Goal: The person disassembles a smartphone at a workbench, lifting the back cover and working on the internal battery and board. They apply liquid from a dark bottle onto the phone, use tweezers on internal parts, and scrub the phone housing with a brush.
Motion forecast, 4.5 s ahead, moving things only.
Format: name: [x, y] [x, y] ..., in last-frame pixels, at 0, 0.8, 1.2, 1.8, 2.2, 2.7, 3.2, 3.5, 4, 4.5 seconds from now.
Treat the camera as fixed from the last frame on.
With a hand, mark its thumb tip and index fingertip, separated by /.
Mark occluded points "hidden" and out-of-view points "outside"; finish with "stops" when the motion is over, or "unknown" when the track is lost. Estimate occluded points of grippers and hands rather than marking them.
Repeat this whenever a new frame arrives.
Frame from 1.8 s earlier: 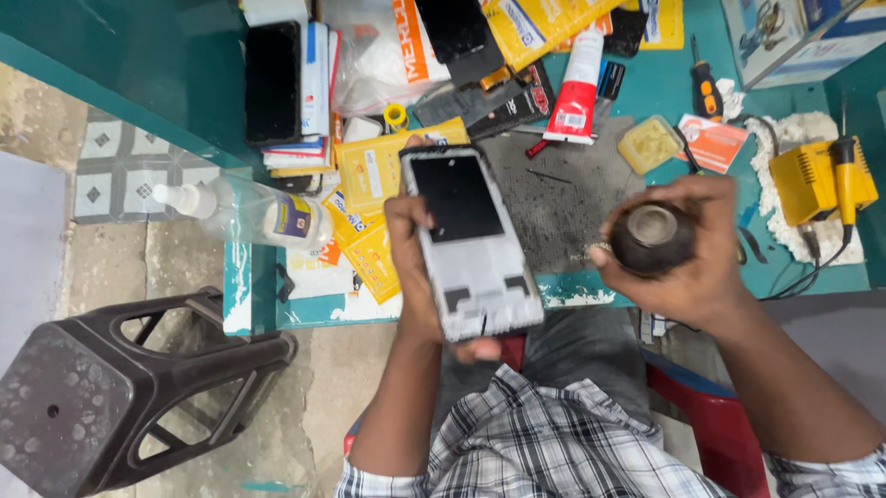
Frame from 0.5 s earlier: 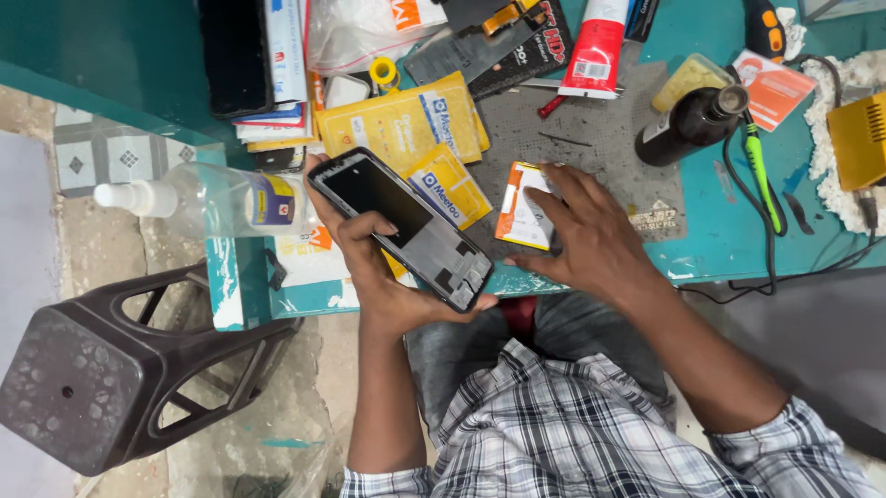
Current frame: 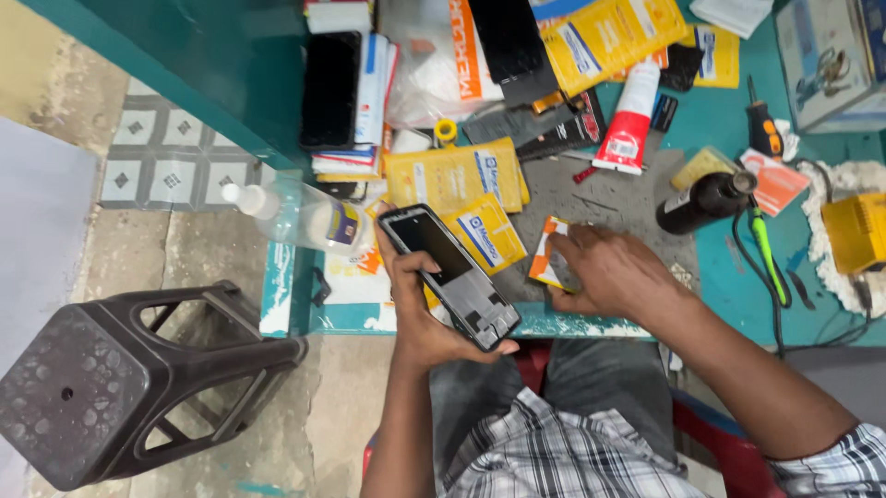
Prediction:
opened smartphone housing: [448, 277] [482, 293] [543, 286] [540, 282] [538, 276] [537, 277] [541, 281] [543, 285] [554, 297] [564, 323]
dark brown bottle: [703, 202] [703, 202] [713, 193] [695, 260] [686, 310] [719, 323] [719, 317] [718, 306] [710, 294] [709, 277]
white and orange phone battery: [556, 255] [473, 193] stops
left hand: [515, 339]/[430, 266] [529, 378]/[454, 282] [584, 395]/[511, 269] [566, 382]/[504, 259] [558, 376]/[503, 255] [557, 381]/[501, 255] [563, 387]/[509, 259] [567, 395]/[513, 263] [572, 412]/[523, 274] [574, 448]/[532, 295]
right hand: [557, 288]/[555, 238] [649, 235]/[729, 222] [673, 205]/[743, 179] [648, 272]/[674, 231] [684, 309]/[718, 278] [699, 333]/[690, 335] [697, 334]/[680, 332] [696, 324]/[682, 320] [693, 310]/[679, 304] [690, 288]/[675, 283]

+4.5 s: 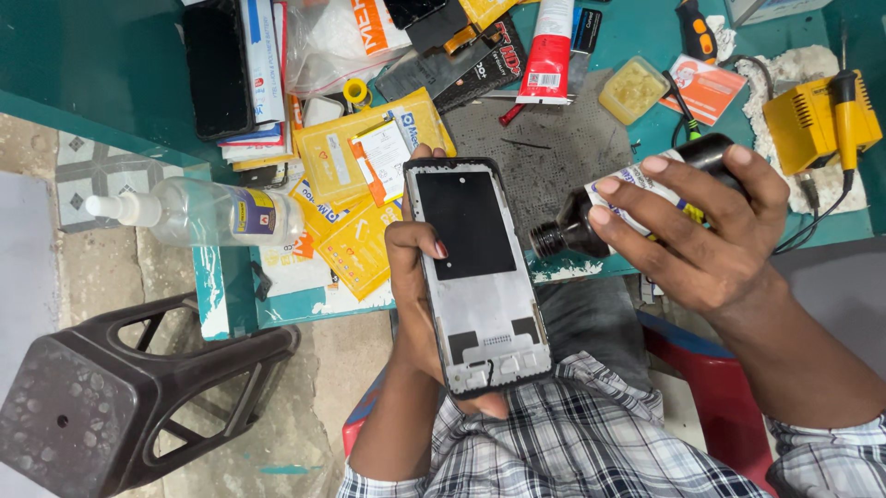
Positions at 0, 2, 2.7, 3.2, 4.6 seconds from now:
opened smartphone housing: [478, 277] [493, 220] [495, 215] [494, 208] [480, 225]
dark brown bottle: [634, 201] hidden outside outside hidden
metal tweezers: [501, 94] [501, 94] [501, 94] [543, 37] [537, 258]
left hand: [500, 401]/[442, 254] [543, 286]/[485, 201] [540, 277]/[488, 195] [541, 270]/[487, 188] [535, 312]/[446, 179]

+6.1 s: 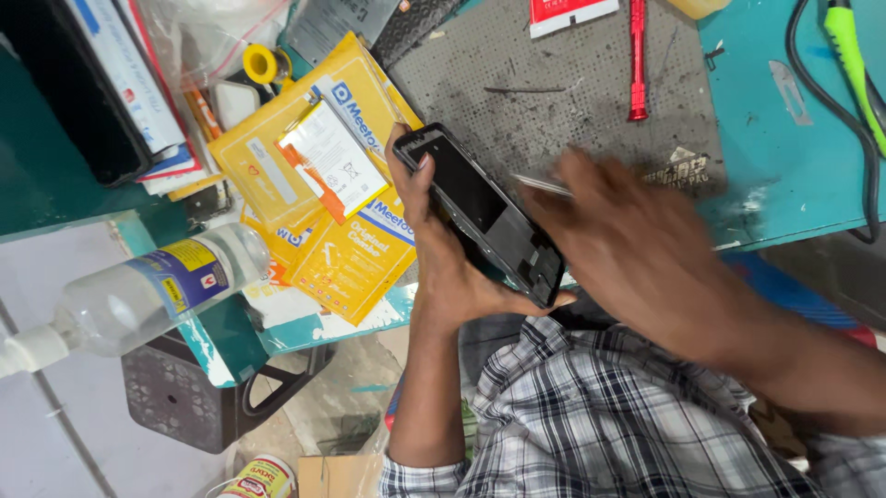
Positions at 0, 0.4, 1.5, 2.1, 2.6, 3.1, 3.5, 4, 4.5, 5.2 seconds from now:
opened smartphone housing: [480, 214] [480, 212] [468, 208] [467, 208] [466, 208] [465, 207] [465, 210] [467, 207] [476, 198] [479, 195]
metal tweezers: [544, 184] [527, 167] [605, 231] [597, 235] [594, 235] [593, 236] [593, 237] [549, 204] [489, 129] [454, 100]
left hand: [564, 305]/[420, 164] [564, 297]/[418, 155] [558, 290]/[382, 170] [558, 290]/[384, 169] unknown
right hand: [574, 242]/[539, 188] [556, 208]/[517, 167] [638, 282]/[585, 229] [629, 282]/[567, 232] [626, 279]/[565, 235] [625, 280]/[566, 236] [626, 283]/[569, 236] [591, 260]/[540, 199] [523, 179]/[479, 145] [487, 133]/[454, 113]

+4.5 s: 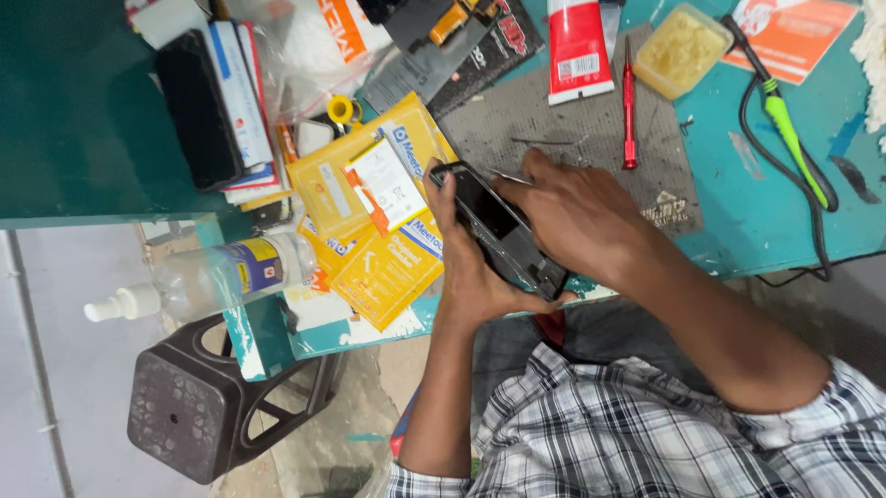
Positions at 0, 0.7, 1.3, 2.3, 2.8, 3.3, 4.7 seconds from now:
opened smartphone housing: [498, 231] [500, 229] [509, 220] [525, 208] [509, 226] [497, 232] [501, 207]
metal tweezers: [512, 177] [485, 153] hidden hidden [517, 170] [587, 250] [584, 161]
left hand: [565, 303]/[440, 181] [569, 301]/[439, 180] [570, 283]/[453, 165] [590, 266]/[476, 147] [578, 293]/[450, 173] [568, 315]/[438, 188] [578, 287]/[414, 154]
right hand: [539, 219]/[503, 189] [510, 180]/[485, 163] [519, 173]/[493, 160] [542, 174]/[525, 159] [530, 197]/[512, 178] [607, 288]/[577, 256] [802, 22]/outside

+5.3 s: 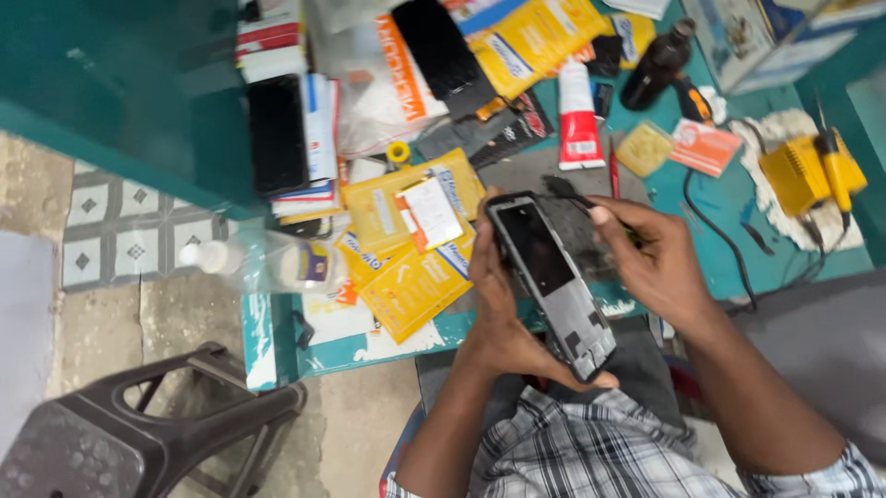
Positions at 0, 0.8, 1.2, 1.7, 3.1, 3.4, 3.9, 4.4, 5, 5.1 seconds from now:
opened smartphone housing: [551, 285] [506, 300] [512, 316] [489, 278] [526, 251] [510, 281] [553, 331] [560, 328] stops
green and black toothbrush: [595, 210] [655, 237] [588, 242] [688, 189] [694, 195] stops
phone circuit board: hidden hidden hidden hidden hidden [493, 258] [549, 291] [559, 272] stops
left hand: [607, 387]/[481, 228] [437, 280]/[421, 219] [428, 308]/[425, 230] [584, 338]/[469, 278] [509, 254]/[471, 199] [433, 262]/[484, 202] [484, 259]/[554, 250] [489, 256]/[581, 261] stops
right hand: [595, 217]/[585, 203] [633, 253]/[615, 228] [584, 272]/[567, 241] [661, 211]/[679, 173] [549, 276]/[554, 248] [542, 337]/[528, 284] [578, 313]/[542, 258] [582, 302]/[568, 254] [580, 311]/[558, 270] [582, 309]/[559, 268]

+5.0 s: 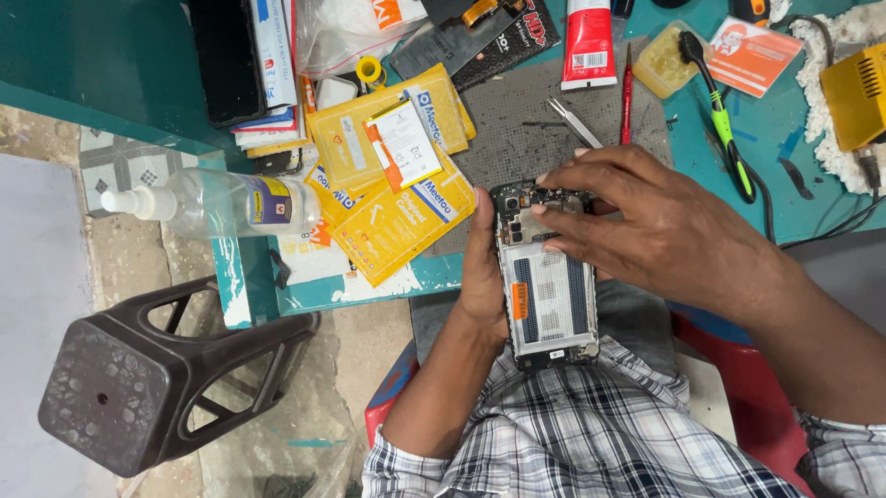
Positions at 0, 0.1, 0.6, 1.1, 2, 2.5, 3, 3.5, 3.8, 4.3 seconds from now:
opened smartphone housing: [544, 274] [544, 273] [546, 271] [560, 275] [562, 272] [567, 282] [556, 271] stops
left hand: [471, 193]/[575, 205] [470, 197]/[579, 201] [473, 194]/[587, 205] [510, 206]/[571, 224] [568, 240]/[574, 238] [564, 239]/[569, 232] [556, 232]/[559, 227] [550, 228]/[551, 224] [551, 228]/[553, 224] [559, 233]/[557, 232]
right hand: [560, 261]/[536, 215] [563, 258]/[538, 213] [586, 264]/[534, 223] [570, 255]/[540, 221] [575, 219]/[572, 196] [574, 211]/[567, 199] [578, 231]/[575, 204] [596, 229]/[576, 198] [590, 247]/[574, 198] [593, 250]/[580, 200]

